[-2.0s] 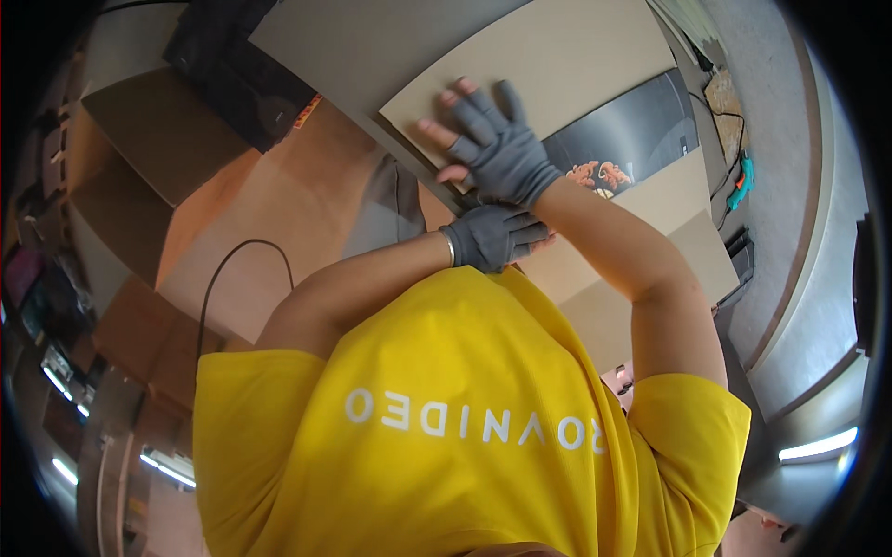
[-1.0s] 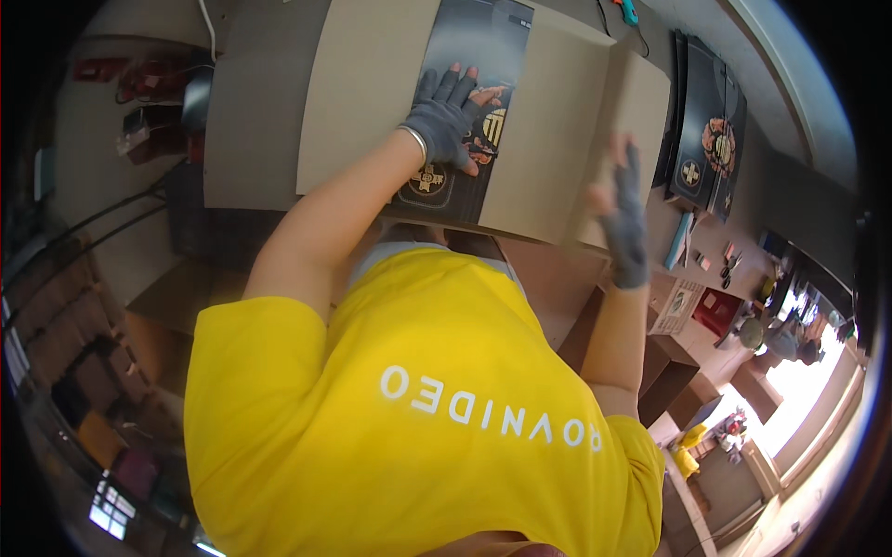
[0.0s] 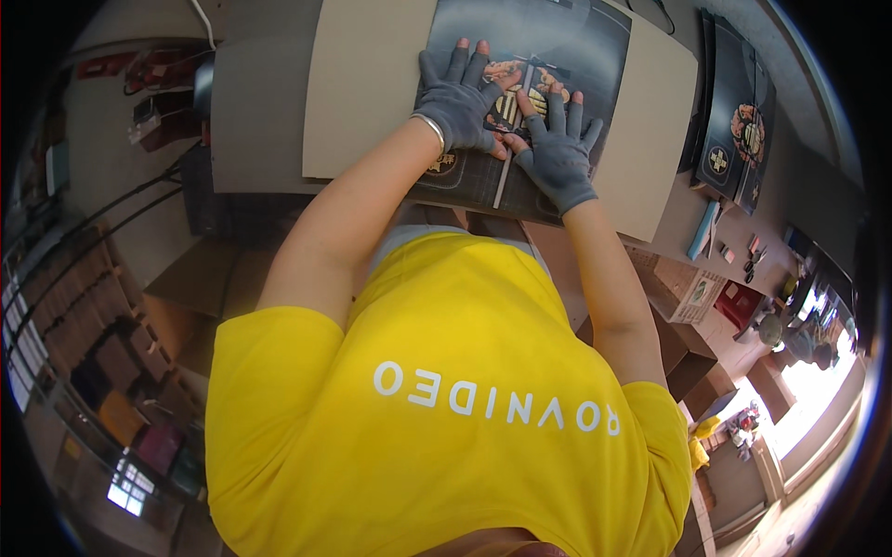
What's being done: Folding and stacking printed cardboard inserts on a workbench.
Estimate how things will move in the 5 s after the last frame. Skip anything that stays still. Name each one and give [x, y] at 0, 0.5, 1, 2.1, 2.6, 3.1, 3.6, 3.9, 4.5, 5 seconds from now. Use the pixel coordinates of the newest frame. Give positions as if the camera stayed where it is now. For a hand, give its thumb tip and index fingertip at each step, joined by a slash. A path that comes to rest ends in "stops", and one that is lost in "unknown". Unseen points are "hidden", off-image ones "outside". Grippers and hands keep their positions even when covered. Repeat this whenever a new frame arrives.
left hand: [500, 151]/[517, 72] [497, 160]/[509, 78] [495, 158]/[511, 76] [444, 71]/[454, 34] [445, 205]/[434, 113] [475, 203]/[471, 124] [486, 205]/[488, 131] [484, 206]/[486, 133] unknown
right hand: [506, 138]/[520, 92] [549, 80]/[592, 49] [596, 10]/outside [589, 225]/[588, 214] [542, 128]/[540, 122] [496, 134]/[506, 141] [496, 136]/[507, 140] [495, 137]/[506, 141] [499, 137]/[503, 135] [499, 143]/[509, 142]

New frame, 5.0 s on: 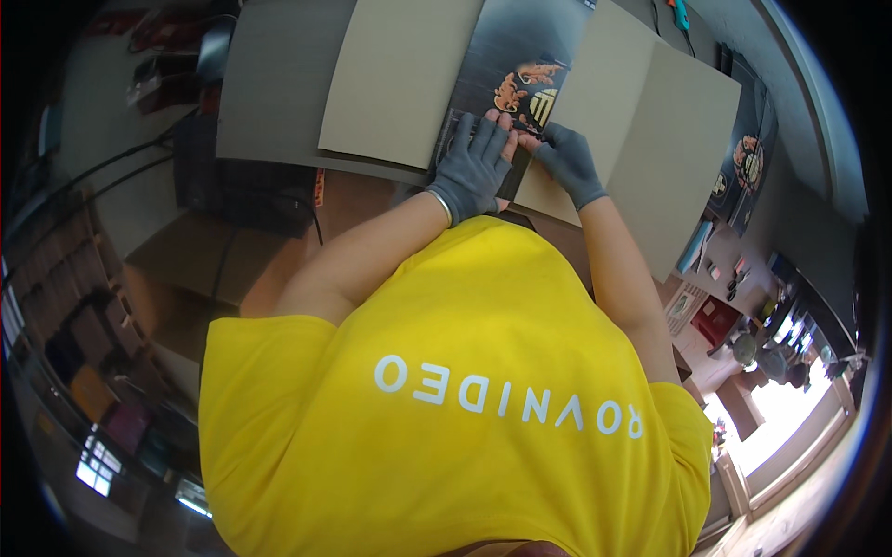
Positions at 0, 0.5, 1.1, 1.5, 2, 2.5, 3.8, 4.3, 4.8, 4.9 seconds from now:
printed cardboard insert with dark jacket design: [563, 102] [574, 93] [573, 94] [579, 89] [570, 87] [558, 99] [552, 106] [550, 114] stops
right hand: [520, 140]/[527, 141] [394, 120]/[379, 81] outside [401, 189]/[357, 160] [460, 131]/[471, 68] [626, 170]/[647, 129] [532, 209]/[564, 137] [627, 233]/[609, 217] [535, 155]/[560, 128] [536, 156]/[561, 128]

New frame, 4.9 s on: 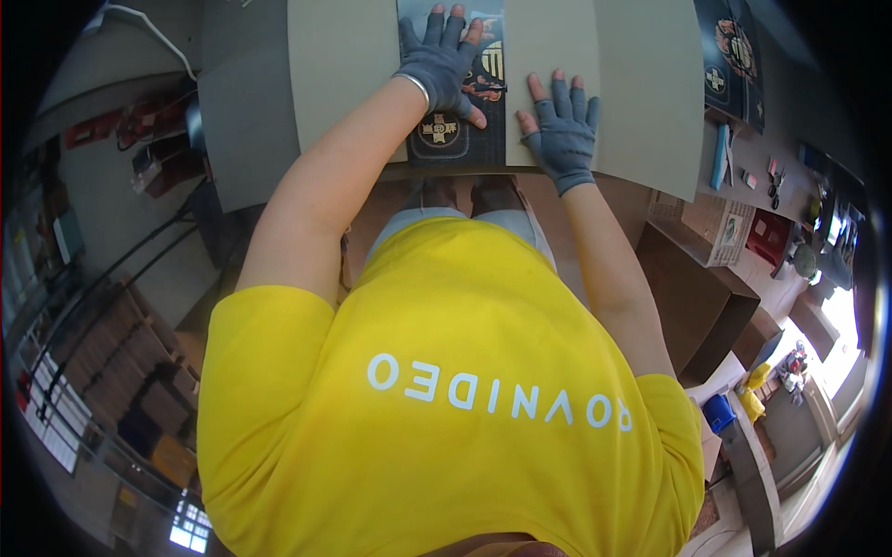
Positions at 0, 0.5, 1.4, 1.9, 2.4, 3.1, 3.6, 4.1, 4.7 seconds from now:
left hand: [479, 111]/[477, 14] [470, 112]/[467, 19] outside [469, 192]/[476, 132] [470, 106]/[472, 22] [480, 106]/[482, 14] [502, 100]/[497, 22] stops
right hand: [518, 112]/[530, 76] [487, 124]/[499, 79] [487, 140]/[499, 87] [489, 126]/[501, 80] [644, 91]/[679, 71] [505, 112]/[508, 63] [518, 58]/[518, 22] unknown

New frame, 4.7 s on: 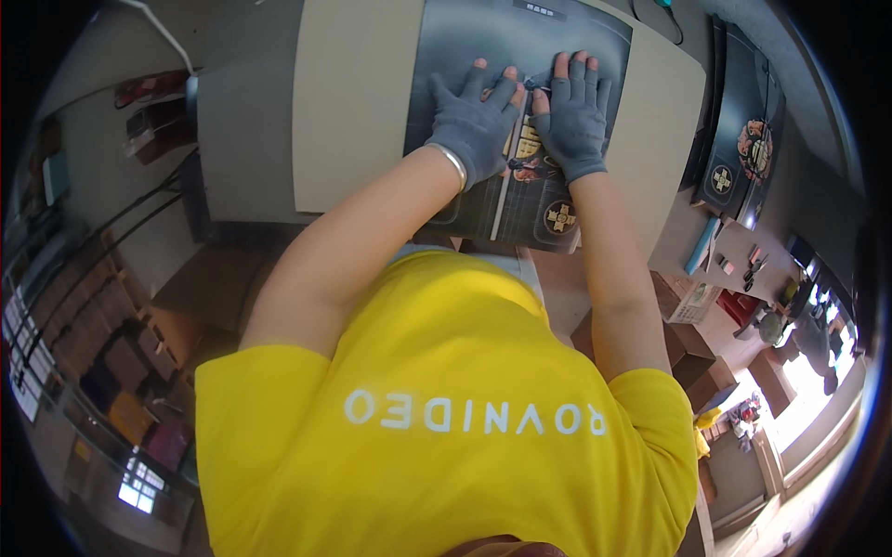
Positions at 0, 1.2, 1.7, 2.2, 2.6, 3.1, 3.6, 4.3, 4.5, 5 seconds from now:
printed cardboard insert with dark jacket design: [519, 125] [510, 120] [530, 119] [731, 140] [755, 136] stops
printed cardboard insert with dark jacket design: [355, 97] [355, 97] [355, 97] [355, 97] [543, 106] [562, 156] [494, 133] [513, 146] [525, 140] [510, 161]
left hand: [505, 163]/[519, 86] [498, 156]/[516, 75] [496, 159]/[516, 70] [393, 85]/[339, 45] [322, 129]/[265, 114] [330, 118]/[274, 102] [299, 107]/[285, 99] [457, 122]/[447, 59] [478, 111]/[477, 71] [454, 160]/[492, 63]
right hand: [540, 84]/[570, 50] [550, 247]/[585, 229] [561, 232]/[571, 236] [753, 236]/[753, 225] [715, 194]/[721, 192] [654, 195]/[658, 179] [651, 188]/[645, 168] [662, 205]/[663, 179] [692, 206]/[682, 176] [628, 137]/[664, 95]

